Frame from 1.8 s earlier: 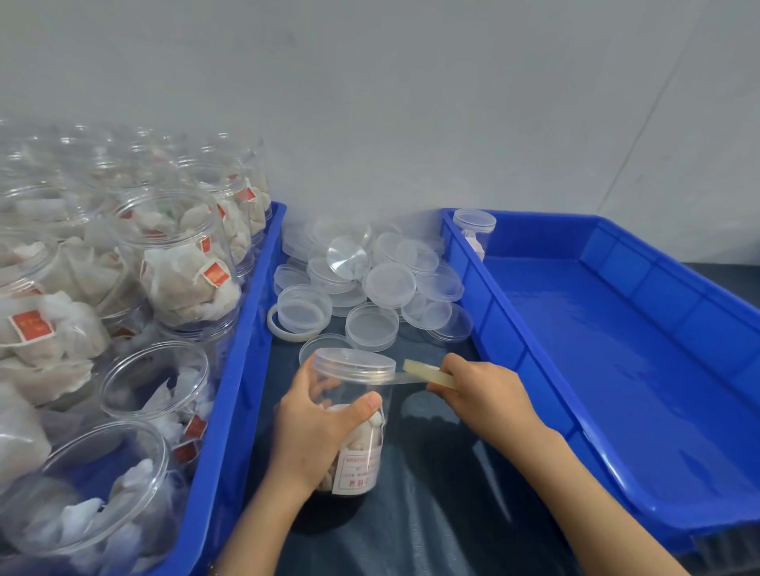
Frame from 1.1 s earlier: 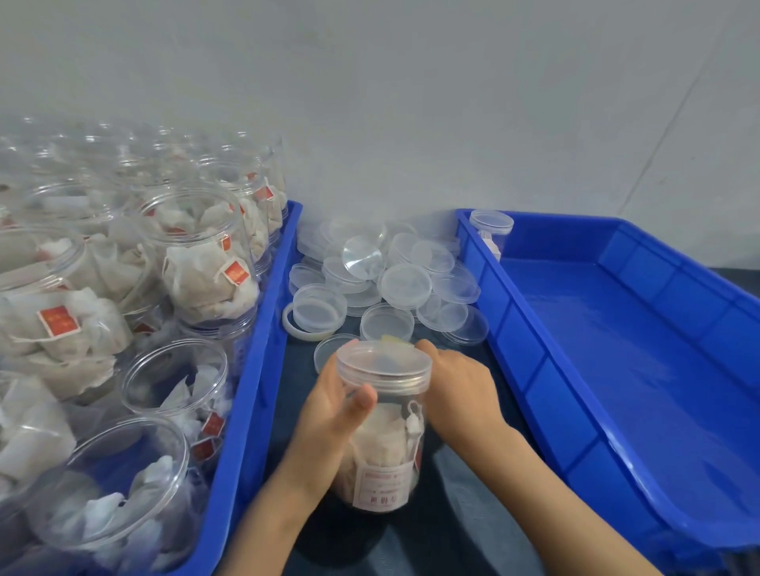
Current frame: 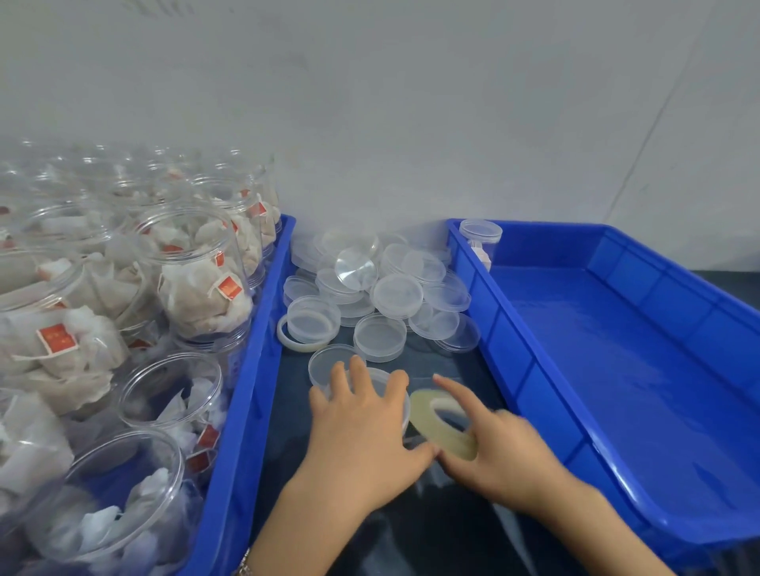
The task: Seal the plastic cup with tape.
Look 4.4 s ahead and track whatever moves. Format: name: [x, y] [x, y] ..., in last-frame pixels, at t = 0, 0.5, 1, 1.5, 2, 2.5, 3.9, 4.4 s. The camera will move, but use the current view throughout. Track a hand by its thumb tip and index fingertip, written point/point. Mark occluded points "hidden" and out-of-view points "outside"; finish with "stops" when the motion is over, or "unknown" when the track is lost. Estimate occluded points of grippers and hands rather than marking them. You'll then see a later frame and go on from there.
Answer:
clear plastic cup of tea bags: [382, 416] [386, 439] [378, 441] [375, 437] [376, 426] [371, 420] [394, 459] [518, 264]
roll of clear tape: [451, 425] [441, 368] [459, 400] [467, 405] [439, 379] [422, 356] [460, 420] [460, 420]
left hand: [434, 436]/[400, 375] [437, 427]/[420, 386] [426, 422]/[407, 394] [445, 435]/[396, 362] [405, 397]/[384, 375] [394, 388]/[373, 370] [355, 442]/[354, 412] [482, 221]/[484, 202]
right hand: [425, 448]/[429, 363] [400, 385]/[415, 319] [426, 420]/[429, 346] [435, 422]/[422, 365] [401, 389]/[391, 359] [390, 354]/[385, 326] [427, 449]/[406, 399] [512, 285]/[525, 241]

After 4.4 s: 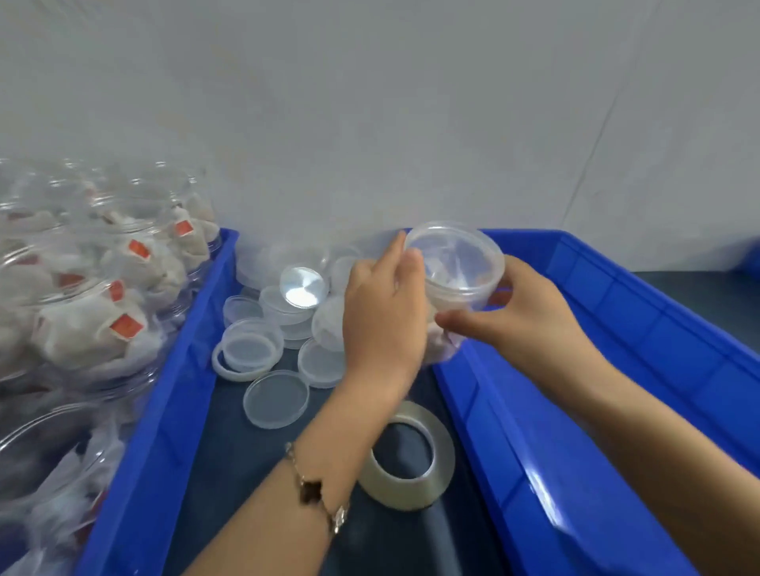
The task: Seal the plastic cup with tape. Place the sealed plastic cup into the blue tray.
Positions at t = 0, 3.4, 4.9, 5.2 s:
translucent round plastic lid: [275, 399] hidden [224, 415] [238, 407]
left hand: [405, 246]/[412, 222] [282, 472]/[208, 432] [291, 462]/[210, 409] [257, 458]/[232, 431]
right hand: [437, 315]/[452, 266] [272, 486]/[279, 433] [185, 449]/[179, 394] [169, 432]/[241, 375]

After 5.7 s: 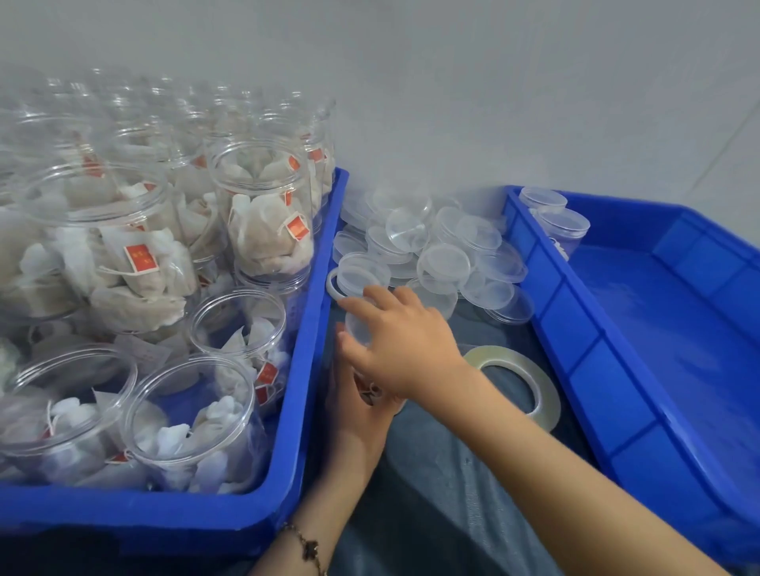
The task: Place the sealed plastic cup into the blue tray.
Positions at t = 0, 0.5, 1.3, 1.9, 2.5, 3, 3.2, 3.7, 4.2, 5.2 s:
roll of clear tape: [508, 390] [507, 389] [517, 436] [550, 446] [544, 458] [519, 465] [519, 487] [571, 382] [565, 381] [550, 374]
clear plastic cup of tea bags: [374, 362] [394, 355] [445, 361] stops
translucent round plastic lid: [378, 321] [394, 324] [443, 327] stops
left hand: [408, 383]/[363, 333] [420, 381]/[347, 320] [476, 423]/[473, 417] [395, 413]/[389, 428] [477, 450]/[477, 460] [423, 486]/[420, 478] [388, 451]/[386, 450] [414, 368]/[411, 380] [418, 362]/[413, 378] [411, 349]/[396, 352]
right hand: [339, 330]/[339, 294] [467, 419]/[489, 384] [484, 446]/[506, 450] [495, 455]/[522, 455] [492, 467]/[514, 475] [444, 520]/[492, 510] [442, 507]/[474, 484] [523, 387]/[556, 414] [522, 384]/[552, 410] [507, 375]/[544, 406]

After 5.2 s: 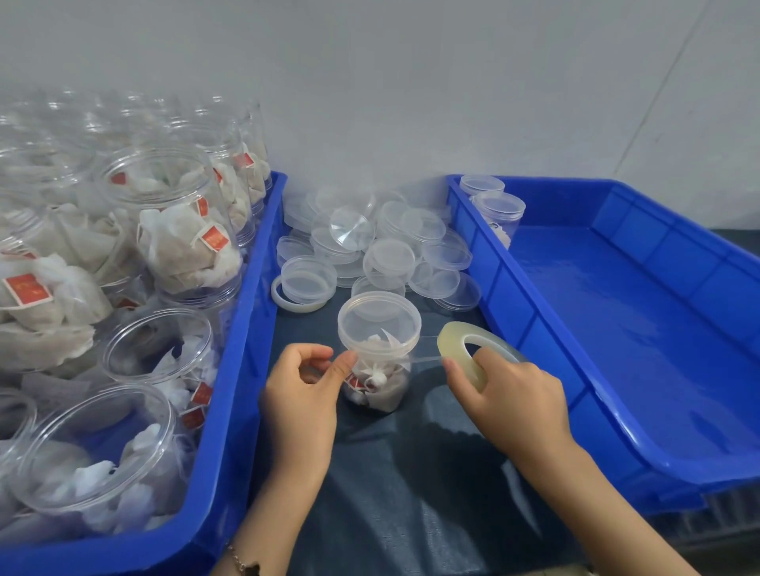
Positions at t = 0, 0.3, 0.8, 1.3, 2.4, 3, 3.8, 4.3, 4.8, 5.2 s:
roll of clear tape: [482, 356] [480, 359] [490, 355] [494, 357] [446, 332] [468, 350] [476, 353] [443, 328] [469, 344] [448, 385]
clear plastic cup of tea bags: [379, 356] [382, 356] [383, 355] [384, 354] [396, 422] [390, 414] [379, 391] [389, 418] [383, 398] [380, 388]
translucent round plastic lid: [379, 322] [384, 321] [385, 323] [381, 325] [399, 361] [387, 354] [373, 351] [384, 359] [383, 364] [378, 353]
left hand: [350, 349]/[332, 354] [362, 354]/[319, 300] [376, 357]/[374, 313] [417, 370]/[372, 325] [393, 397]/[371, 333] [341, 343]/[356, 332] [408, 389]/[346, 313] [404, 395]/[355, 323] [380, 354]/[370, 322] [348, 335]/[350, 290]
right hand: [446, 363]/[485, 388] [447, 368]/[477, 384] [455, 363]/[496, 391] [485, 380]/[491, 370] [448, 347]/[457, 338] [454, 380]/[457, 368] [463, 387]/[478, 381] [432, 341]/[457, 345] [437, 361]/[448, 355] [438, 412]/[428, 369]

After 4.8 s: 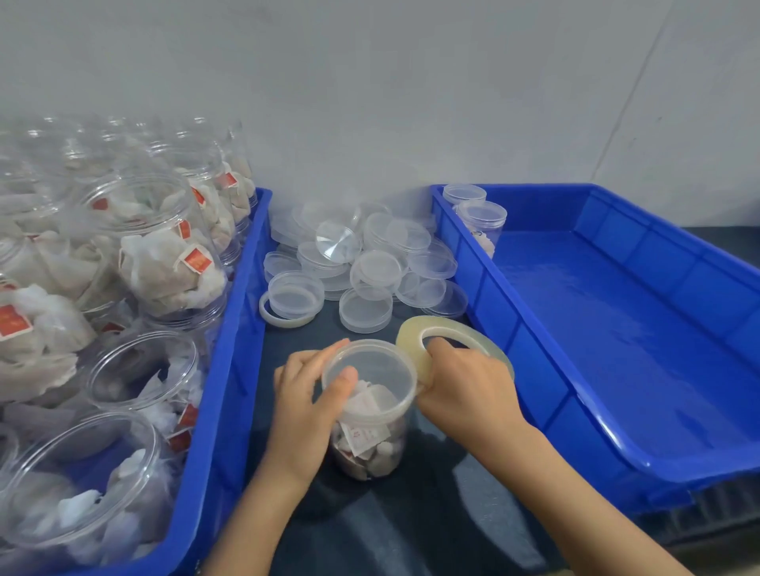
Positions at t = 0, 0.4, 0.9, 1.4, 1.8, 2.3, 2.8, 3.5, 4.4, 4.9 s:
roll of clear tape: [454, 353] [435, 394] [438, 386] [422, 338] [383, 324] [432, 343] [414, 315] [420, 356] [434, 353] [401, 328]
clear plastic cup of tea bags: [369, 412] [368, 401] [358, 407] [349, 396] [342, 387] [351, 381] [355, 380] [347, 398] [345, 404] [342, 392]
translucent round plastic lid: [369, 378] [365, 366] [353, 372] [342, 360] [334, 355] [345, 348] [349, 353] [341, 359] [344, 363] [337, 355]
left hand: [364, 368]/[354, 337] [334, 350]/[335, 304] [406, 403]/[386, 318] [342, 386]/[392, 325] [350, 384]/[382, 342] [416, 385]/[382, 298] [412, 367]/[383, 322] [402, 366]/[378, 354] [400, 371]/[386, 359] [367, 336]/[346, 318]
right hand: [424, 371]/[434, 365] [426, 423]/[415, 380] [419, 391]/[444, 371] [446, 369]/[448, 358] [412, 369]/[405, 348] [445, 376]/[438, 351] [426, 351]/[414, 330] [402, 357]/[403, 302] [396, 367]/[402, 309] [362, 330]/[355, 309]

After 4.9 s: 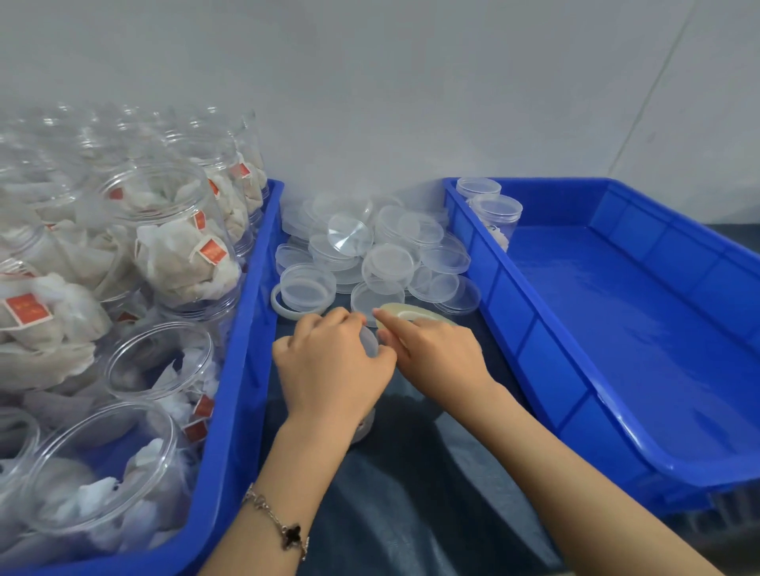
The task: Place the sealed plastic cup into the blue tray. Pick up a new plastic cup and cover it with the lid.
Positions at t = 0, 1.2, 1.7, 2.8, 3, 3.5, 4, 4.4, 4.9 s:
roll of clear tape: [416, 323] [421, 320] [445, 368] [439, 382] stops
clear plastic cup of tea bags: [354, 386] [358, 392] [364, 404] [553, 207] [531, 229] [514, 241] stops
translucent round plastic lid: [349, 349] hidden [362, 373] [557, 177] [532, 210] [517, 228] stops
clear plastic cup of tea bags: [178, 239] [178, 239] [178, 239] [178, 239] [178, 239] [178, 239] [178, 239] [175, 219] [277, 195]
left hand: [382, 331]/[360, 311] [406, 338]/[388, 326] [284, 328]/[268, 308] [508, 218]/[520, 162] [503, 238]/[508, 195] [490, 277]/[494, 250] [336, 255]/[364, 232] [208, 256]/[102, 226] [274, 248]/[184, 178]
right hand: [376, 324]/[368, 303] [417, 336]/[417, 323] [403, 377]/[402, 354] [557, 207]/[570, 176] [540, 230]/[545, 208] [530, 266]/[556, 218] [342, 239]/[302, 224] [218, 243]/[192, 198] [280, 242]/[258, 213]

